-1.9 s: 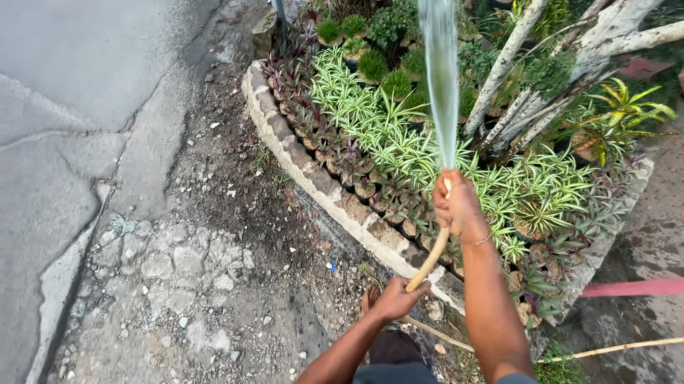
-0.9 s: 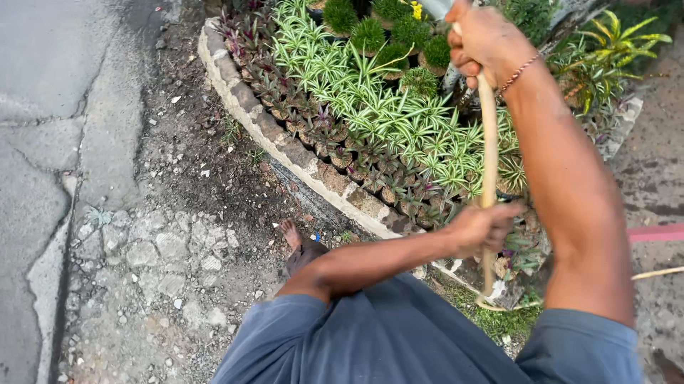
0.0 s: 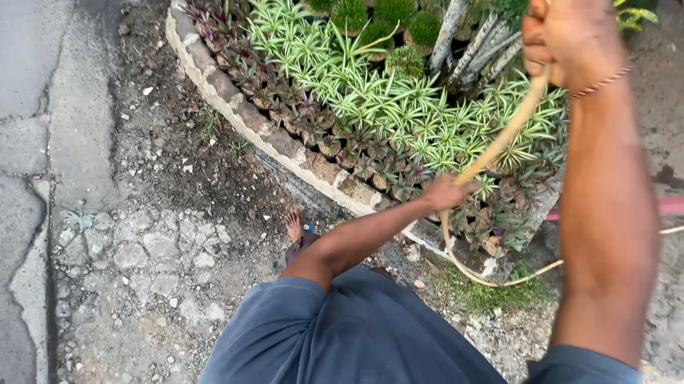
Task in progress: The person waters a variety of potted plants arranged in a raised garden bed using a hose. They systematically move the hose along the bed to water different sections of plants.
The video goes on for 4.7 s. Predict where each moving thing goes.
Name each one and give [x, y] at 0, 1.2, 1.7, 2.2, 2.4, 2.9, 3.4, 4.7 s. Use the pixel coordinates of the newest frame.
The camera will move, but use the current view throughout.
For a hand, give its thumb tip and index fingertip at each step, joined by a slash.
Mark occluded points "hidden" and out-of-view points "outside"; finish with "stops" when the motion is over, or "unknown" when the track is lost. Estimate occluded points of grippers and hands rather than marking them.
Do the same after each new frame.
beige garden hose: [496, 149] [424, 148] [375, 129] [346, 159] [340, 158] [335, 177] [329, 184] [322, 192]
left hand: [483, 193]/[474, 201] [431, 238]/[415, 241] [376, 175]/[373, 187] [348, 193]/[345, 199] [347, 189]/[343, 195] [337, 201]/[335, 212] [331, 207]/[326, 222] [329, 211]/[325, 225]
right hand: outside/[541, 22] outside outside/[392, 12] [361, 47]/[365, 74] [355, 50]/[356, 77] [343, 84]/[345, 109] [332, 98]/[334, 121] [314, 108]/[315, 135]

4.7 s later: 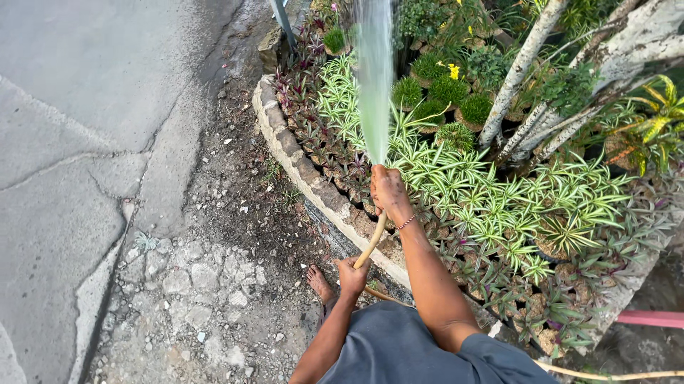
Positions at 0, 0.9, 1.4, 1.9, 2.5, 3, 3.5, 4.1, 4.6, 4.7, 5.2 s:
beige garden hose: [373, 242] [285, 258] [229, 268] [210, 260] [196, 248] [196, 243] [201, 247] [204, 251] [206, 252] [204, 254] [216, 258]
left hand: [376, 262]/[370, 275] [315, 277]/[308, 293] [266, 295]/[260, 309] [250, 283]/[244, 292] [234, 258]/[229, 269] [230, 260]/[241, 254] [238, 262]/[250, 253] [239, 262]/[247, 253] [244, 265]/[248, 262] [243, 264]/[245, 262] [252, 278]/[251, 277]
right hand: [376, 167]/[375, 190] [268, 176]/[267, 199] [214, 195]/[206, 213] [188, 192]/[184, 211] [173, 186]/[167, 202] [163, 183]/[175, 207] [157, 185]/[174, 205] [169, 181]/[182, 200] [173, 184]/[174, 203] [171, 186]/[172, 204] [196, 192]/[188, 211]

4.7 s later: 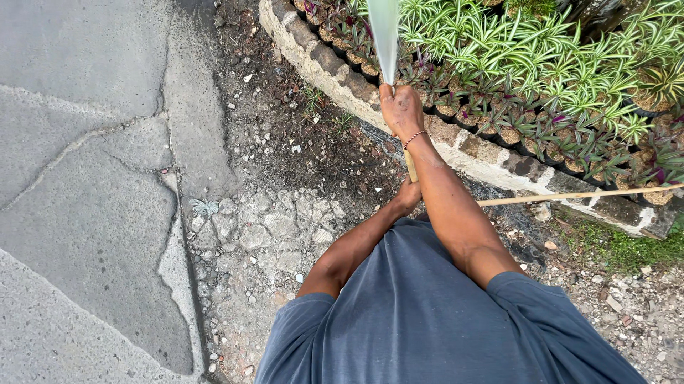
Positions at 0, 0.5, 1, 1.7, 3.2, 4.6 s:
beige garden hose: [411, 167] [417, 171] [419, 175] [424, 173] [440, 206] [542, 310]
left hand: [443, 173]/[433, 173] [449, 187]/[441, 187] [446, 196]/[431, 207] [446, 196]/[433, 207] [476, 231]/[466, 233] [577, 336]/[531, 313]
right hand: [381, 85]/[381, 110] [397, 92]/[393, 119] [402, 104]/[401, 127] [413, 99]/[412, 124] [426, 142]/[423, 163] [520, 252]/[516, 267]

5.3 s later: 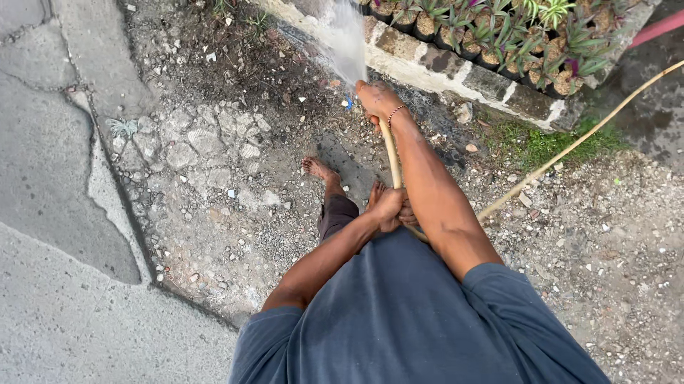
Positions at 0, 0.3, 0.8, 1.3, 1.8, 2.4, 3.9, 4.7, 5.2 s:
beige garden hose: [393, 160] [414, 169] [445, 176] [489, 193] [493, 206] [492, 199] [472, 197] stops
left hand: [417, 202]/[407, 208] [435, 208]/[422, 209] [448, 213]/[436, 215] [475, 225]/[459, 228] [476, 238]/[460, 239] [472, 237]/[453, 236] [457, 232]/[438, 232] stops
right hand: [354, 91]/[358, 107] [401, 98]/[399, 118] [466, 115]/[462, 127] [536, 140]/[530, 152] [549, 149]/[541, 163] [555, 138]/[542, 156] [526, 126]/[516, 147] stops

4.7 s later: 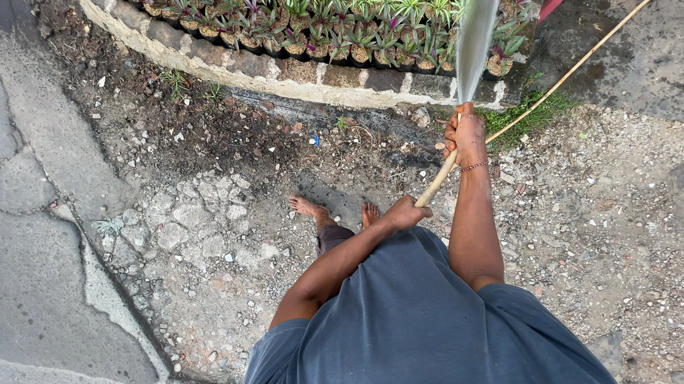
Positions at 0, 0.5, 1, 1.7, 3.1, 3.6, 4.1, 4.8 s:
beige garden hose: [437, 182] [436, 182] [428, 177] [412, 179] [434, 185] [440, 187] [449, 189] [453, 192]
left hand: [436, 220]/[422, 226] [436, 220]/[421, 226] [436, 220]/[423, 226] [423, 218]/[414, 224] [435, 225]/[424, 230] [437, 226]/[423, 229] [445, 228]/[431, 231] [448, 232]/[433, 234]
right hand: [456, 107]/[453, 127] [456, 107]/[454, 127] [432, 104]/[431, 124] [412, 112]/[412, 128] [449, 114]/[447, 133] [467, 116]/[463, 135] [479, 116]/[472, 138] [479, 125]/[474, 143]

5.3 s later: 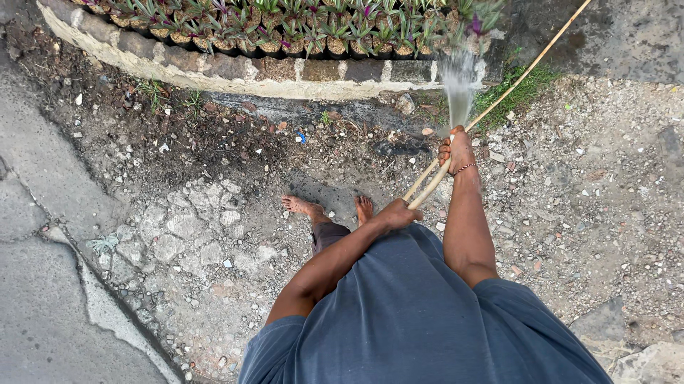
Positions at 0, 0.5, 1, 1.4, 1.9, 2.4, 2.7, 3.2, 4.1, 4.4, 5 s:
beige garden hose: [431, 187] [400, 178] [361, 177] [347, 176] [351, 173] [357, 170] [359, 169] [362, 151] [328, 27] [315, 31] [306, 33]
left hand: [430, 224]/[416, 228] [416, 219]/[406, 222] [390, 206]/[383, 210] [385, 195]/[376, 200] [383, 193]/[381, 200] [382, 195]/[380, 204] [388, 196]/[386, 202] [394, 173]/[385, 182] [359, 61]/[355, 75] [348, 60]/[345, 75] [334, 60]/[332, 75]
right hand: [449, 128]/[449, 143] [382, 118]/[386, 133] [316, 126]/[328, 139] [291, 128]/[301, 143] [304, 117]/[312, 134] [322, 107]/[324, 128] [318, 110]/[326, 128] [314, 92]/[325, 107] outside outside outside

